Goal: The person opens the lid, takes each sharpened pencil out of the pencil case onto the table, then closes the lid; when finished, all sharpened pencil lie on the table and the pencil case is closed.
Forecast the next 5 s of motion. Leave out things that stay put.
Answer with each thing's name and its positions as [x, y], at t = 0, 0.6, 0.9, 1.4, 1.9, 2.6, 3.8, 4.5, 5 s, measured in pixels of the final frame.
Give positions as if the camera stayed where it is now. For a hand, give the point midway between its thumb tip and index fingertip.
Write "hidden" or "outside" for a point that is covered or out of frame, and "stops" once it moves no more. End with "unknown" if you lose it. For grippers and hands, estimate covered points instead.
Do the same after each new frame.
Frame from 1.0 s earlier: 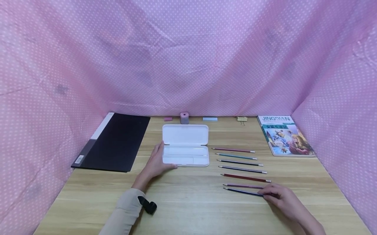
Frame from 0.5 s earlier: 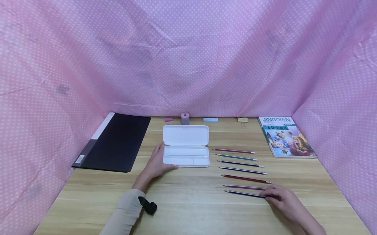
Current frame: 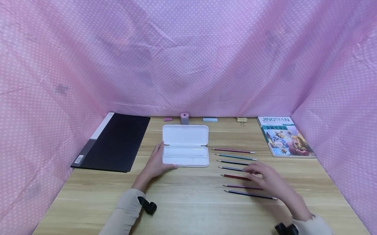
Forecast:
dark blue striped pencil: hidden hidden hidden [188, 155] [211, 160] [251, 202] stops
right hand: [245, 175] [193, 156] [191, 155] [194, 155] [222, 162] [264, 207] [263, 206] [221, 151] [206, 132]

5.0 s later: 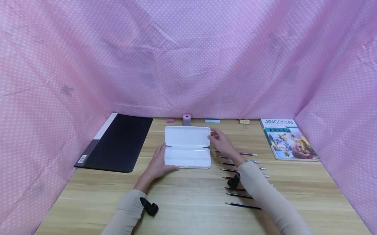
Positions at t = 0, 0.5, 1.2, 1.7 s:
white plastic pencil case: [187, 148] [187, 156] stops
right hand: [208, 133] [207, 147] [207, 155] [207, 157]

